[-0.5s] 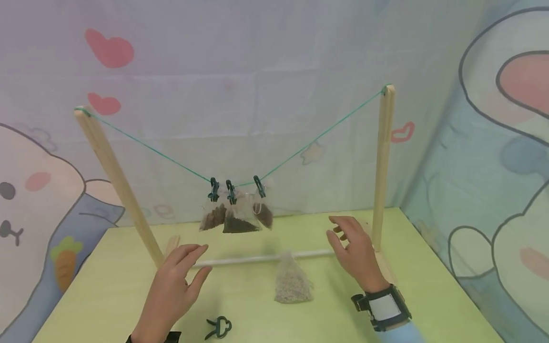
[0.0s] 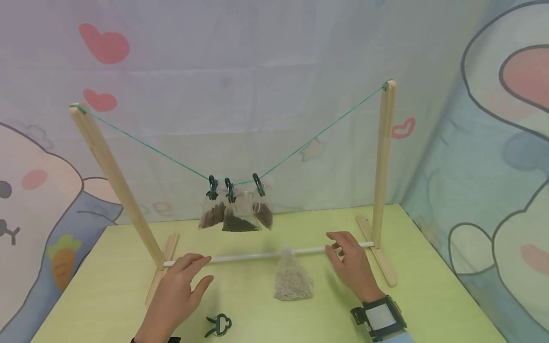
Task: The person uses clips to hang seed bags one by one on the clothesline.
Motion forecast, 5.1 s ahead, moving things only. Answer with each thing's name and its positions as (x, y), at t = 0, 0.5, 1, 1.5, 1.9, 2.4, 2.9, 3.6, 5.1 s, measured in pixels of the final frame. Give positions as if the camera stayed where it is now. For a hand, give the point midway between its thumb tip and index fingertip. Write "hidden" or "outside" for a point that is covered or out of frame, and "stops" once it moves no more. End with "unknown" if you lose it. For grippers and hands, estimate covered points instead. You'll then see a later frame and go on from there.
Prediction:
dark green clip: (220, 325) (220, 325) (220, 324) (220, 324) (223, 314) (223, 302) (238, 275) (237, 276) (264, 238)
bag of pale seeds: (293, 280) (293, 280) (293, 280) (293, 280) (293, 280) (293, 280) (293, 280) (290, 280) (308, 255)
left hand: (226, 261) (230, 299) (226, 315) (223, 313) (226, 307) (232, 290) (251, 262) (252, 264) (266, 233)
right hand: (329, 235) (320, 242) (308, 254) (305, 258) (306, 257) (307, 256) (306, 254) (304, 262) (318, 246)

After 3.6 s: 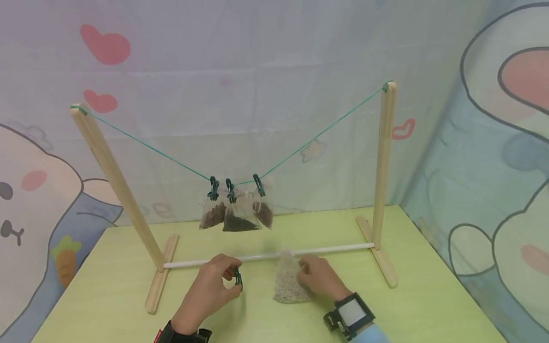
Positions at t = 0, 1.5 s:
dark green clip: (238, 278) (265, 239)
bag of pale seeds: (291, 282) (309, 257)
left hand: (253, 266) (267, 234)
right hand: (305, 264) (319, 247)

